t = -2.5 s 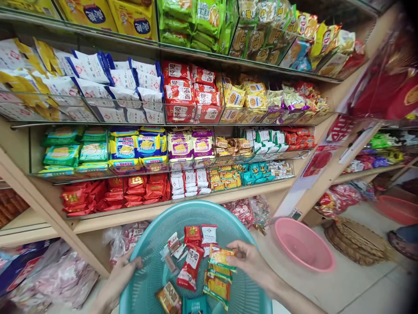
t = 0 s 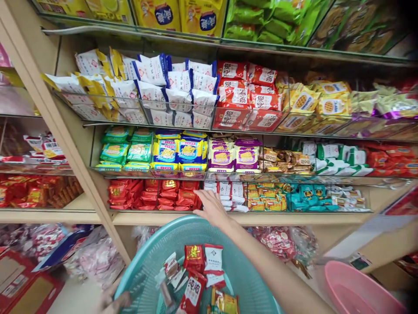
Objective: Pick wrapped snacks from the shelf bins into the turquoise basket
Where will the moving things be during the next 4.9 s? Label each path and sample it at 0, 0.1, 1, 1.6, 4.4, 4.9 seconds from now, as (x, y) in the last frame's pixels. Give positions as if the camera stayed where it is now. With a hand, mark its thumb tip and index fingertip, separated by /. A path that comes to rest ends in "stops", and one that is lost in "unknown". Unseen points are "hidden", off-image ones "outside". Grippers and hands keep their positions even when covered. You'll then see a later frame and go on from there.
turquoise plastic basket: hidden hidden (185, 282) (186, 271) (182, 268) (181, 283)
red snack packet with gold print: (118, 188) (118, 188) (118, 188) (118, 188) (112, 192) (91, 201)
right hand: (195, 211)/(194, 192) (187, 209)/(187, 186) (151, 209)/(150, 190) (119, 203)/(121, 190) (114, 198)/(104, 190) (101, 204)/(89, 194)

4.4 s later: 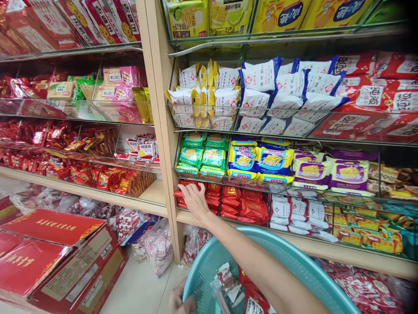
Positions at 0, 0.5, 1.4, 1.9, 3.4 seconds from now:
turquoise plastic basket: (263, 288) (266, 307) outside outside hidden
red snack packet with gold print: (185, 189) (185, 198) (265, 272) (260, 270) hidden
left hand: (195, 308)/(202, 289) (197, 305)/(202, 291) (210, 290)/(212, 279) (211, 288)/(214, 275) unknown
right hand: (186, 195)/(179, 186) (191, 201)/(184, 191) (266, 274)/(262, 255) (263, 271)/(258, 251) outside

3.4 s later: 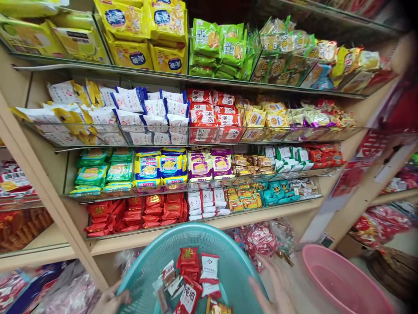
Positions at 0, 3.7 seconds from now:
right hand: (244, 276)/(245, 254) (261, 180)/(263, 176)

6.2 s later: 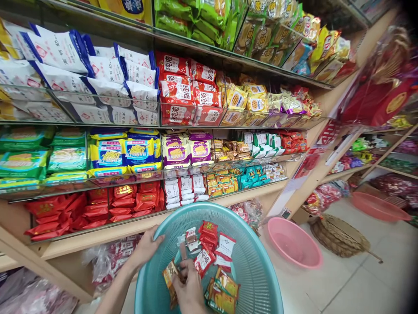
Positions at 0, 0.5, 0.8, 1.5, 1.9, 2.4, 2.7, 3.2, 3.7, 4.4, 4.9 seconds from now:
turquoise plastic basket: (208, 277) (208, 281) (209, 285) (209, 284) (208, 284) (207, 282) stops
right hand: (173, 272)/(178, 268) (177, 287)/(173, 277) (180, 282)/(175, 267) (170, 291)/(169, 247) (171, 284)/(174, 244) (173, 272)/(178, 235) (171, 271)/(179, 231) (170, 275)/(179, 233) (170, 270)/(177, 231) (169, 310)/(166, 260) (170, 291)/(161, 254)

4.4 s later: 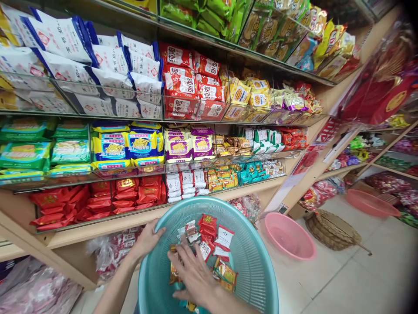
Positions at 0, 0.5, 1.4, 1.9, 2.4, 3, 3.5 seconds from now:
turquoise plastic basket: (208, 272) (207, 270) (202, 269) (201, 267) (202, 266) stops
red snack packet with gold print: (208, 222) (207, 222) (204, 222) (201, 222) (199, 224) (199, 224) (204, 222)
right hand: (172, 294)/(169, 250) (173, 279)/(164, 245) (165, 279)/(163, 238) (211, 233)/(200, 212) (207, 242)/(196, 214) (207, 238)/(198, 214) (206, 269)/(190, 254)

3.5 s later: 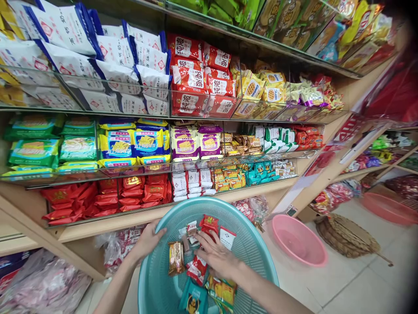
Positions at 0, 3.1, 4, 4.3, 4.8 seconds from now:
turquoise plastic basket: (209, 272) (206, 234) (209, 277) (208, 277) (205, 279)
brown and gold snack packet: (176, 258) (177, 242) (177, 259) stops
teal snack packet: hidden (267, 166) (213, 297) (203, 296) (193, 303)
right hand: (212, 272)/(196, 255) (271, 160)/(270, 163) (216, 264)/(218, 270) (211, 269)/(209, 269) (207, 283)/(202, 273)

